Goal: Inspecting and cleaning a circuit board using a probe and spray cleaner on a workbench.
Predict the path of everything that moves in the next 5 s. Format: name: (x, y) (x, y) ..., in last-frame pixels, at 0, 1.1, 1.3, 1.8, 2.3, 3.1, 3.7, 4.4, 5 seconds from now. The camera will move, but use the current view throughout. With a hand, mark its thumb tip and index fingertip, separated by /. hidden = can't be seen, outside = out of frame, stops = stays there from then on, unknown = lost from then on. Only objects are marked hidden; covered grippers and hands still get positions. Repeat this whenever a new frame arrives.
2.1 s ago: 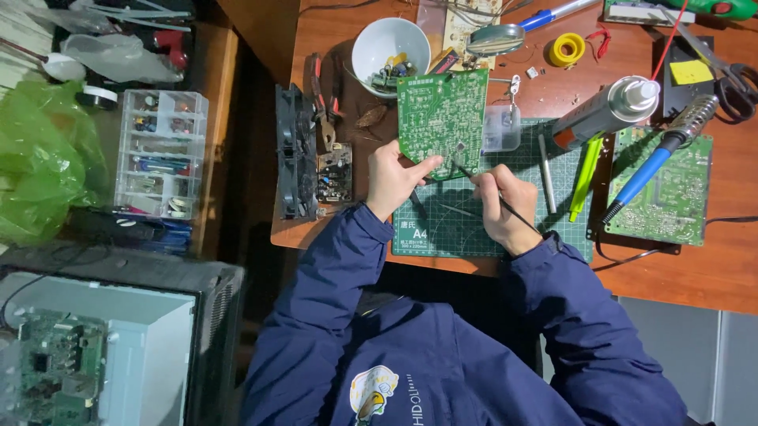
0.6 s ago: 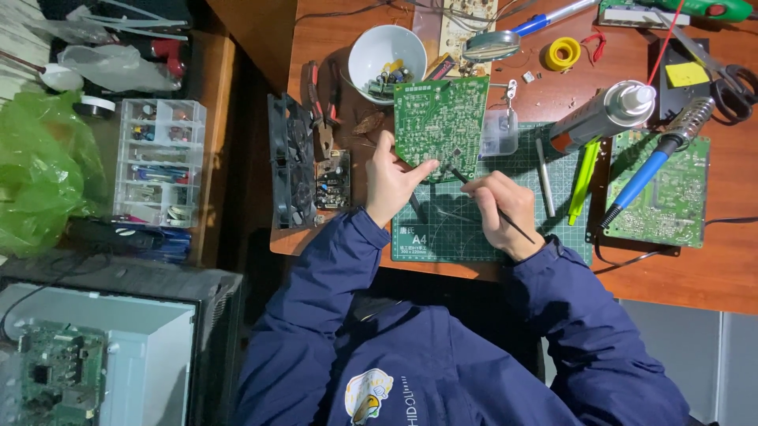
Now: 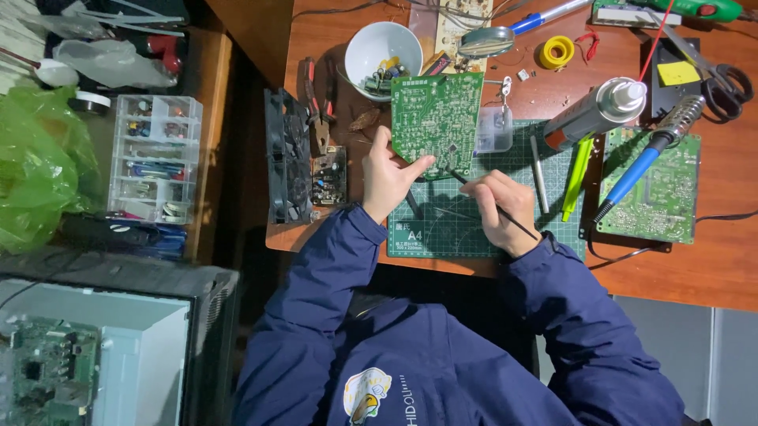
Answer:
thin black brush: (494, 206) (506, 204) (503, 200) (509, 201) (505, 195) (510, 196) stops
left hand: (426, 158)/(396, 145) (428, 160)/(397, 143) (429, 162)/(400, 148) (428, 160)/(397, 147) (429, 158)/(394, 140) (436, 162)/(404, 104) (438, 163)/(408, 106) stops
right hand: (477, 182)/(462, 191) (496, 176)/(474, 190) (501, 176)/(474, 184) (509, 177)/(480, 183) (505, 173)/(478, 187) (509, 174)/(482, 182) (505, 172)/(483, 183) (501, 168)/(484, 178) (506, 171)/(483, 185)

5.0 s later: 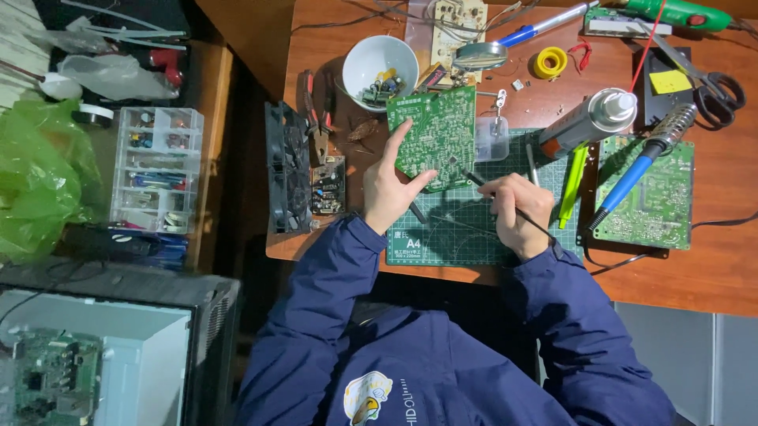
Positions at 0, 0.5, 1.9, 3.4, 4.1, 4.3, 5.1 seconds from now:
thin black brush: (508, 205) (487, 208) (501, 213) (510, 205) (496, 206) (505, 202) (514, 198)
right hand: (501, 180)/(479, 194) (479, 196)/(455, 191) (497, 187)/(470, 201) (505, 181)/(484, 195) (487, 191)/(471, 200) (500, 181)/(480, 192) (515, 174)/(491, 183)

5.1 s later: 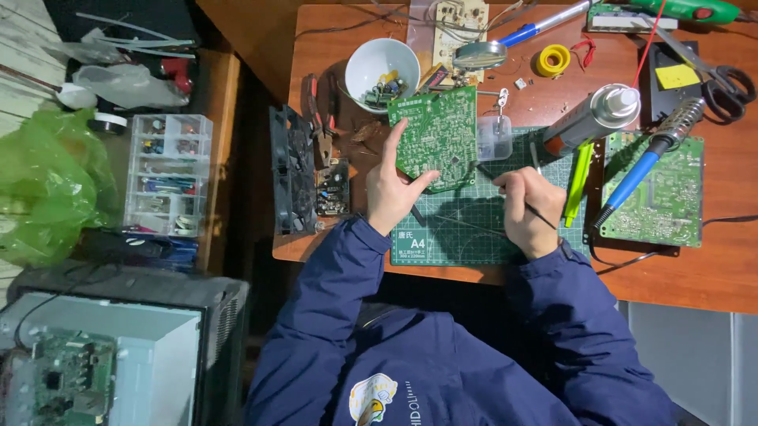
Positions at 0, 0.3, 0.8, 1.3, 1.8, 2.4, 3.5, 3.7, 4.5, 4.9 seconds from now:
right hand: (517, 173)/(494, 182) (521, 172)/(498, 186) (507, 179)/(490, 193) (520, 181)/(496, 196) (508, 180)/(490, 196) (520, 180)/(495, 198) (525, 177)/(499, 193) (523, 180)/(497, 194) (509, 181)/(488, 198) (511, 180)/(488, 197)

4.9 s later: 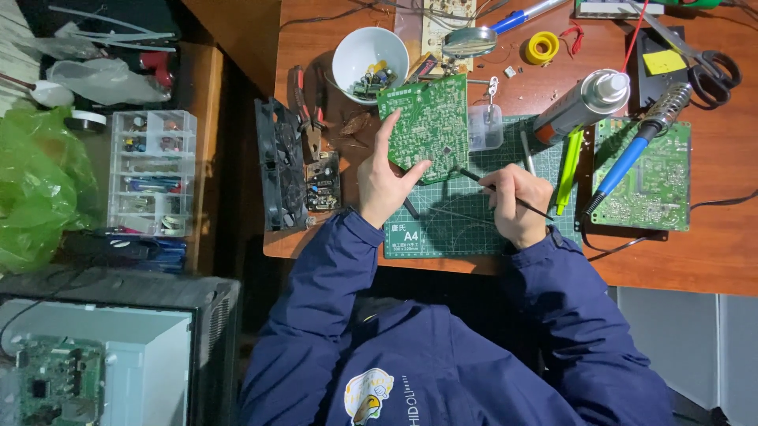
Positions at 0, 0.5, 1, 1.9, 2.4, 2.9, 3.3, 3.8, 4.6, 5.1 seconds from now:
thin black brush: (506, 194) (494, 194) (500, 193) (487, 193) (485, 196) (486, 198) (488, 196) (493, 193) (518, 192) (509, 192)
right hand: (503, 169)/(481, 187) (491, 171)/(472, 190) (499, 169)/(474, 183) (482, 172)/(463, 184) (474, 176)/(461, 191) (481, 175)/(464, 193) (487, 175)/(468, 194) (483, 170)/(470, 190) (523, 163)/(495, 186) (504, 167)/(486, 186)

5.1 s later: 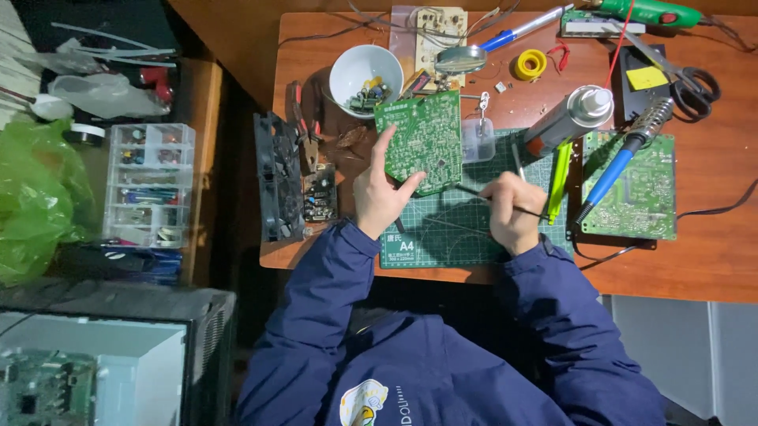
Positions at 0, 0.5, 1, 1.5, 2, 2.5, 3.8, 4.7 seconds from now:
thin black brush: (502, 202) (494, 203) (504, 199) (501, 203) (486, 204) (485, 202) (495, 190) (489, 192)
right hand: (497, 178)/(480, 197) (480, 181)/(474, 200) (492, 175)/(487, 191) (496, 185)/(479, 198) (474, 188)/(469, 203) (472, 181)/(463, 199) (479, 175)/(468, 181) (476, 182)/(466, 187)

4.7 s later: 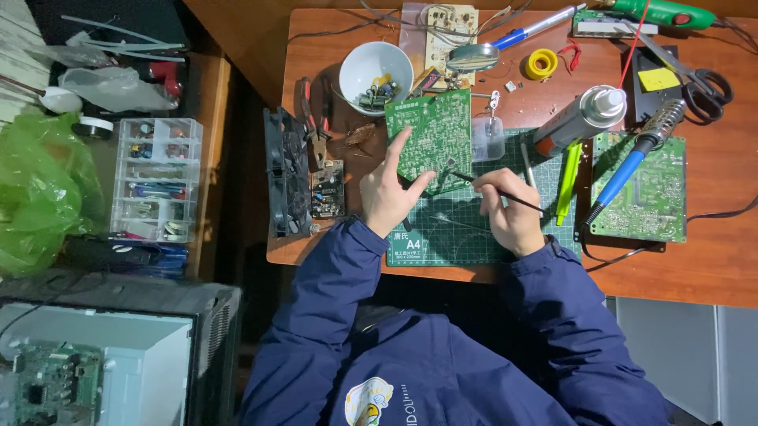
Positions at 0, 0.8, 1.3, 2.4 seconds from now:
thin black brush: (497, 192) (518, 184) (500, 187) (512, 187)
right hand: (485, 182)/(474, 187) (507, 171)/(492, 173) (488, 176)/(480, 180) (502, 178)/(491, 182)

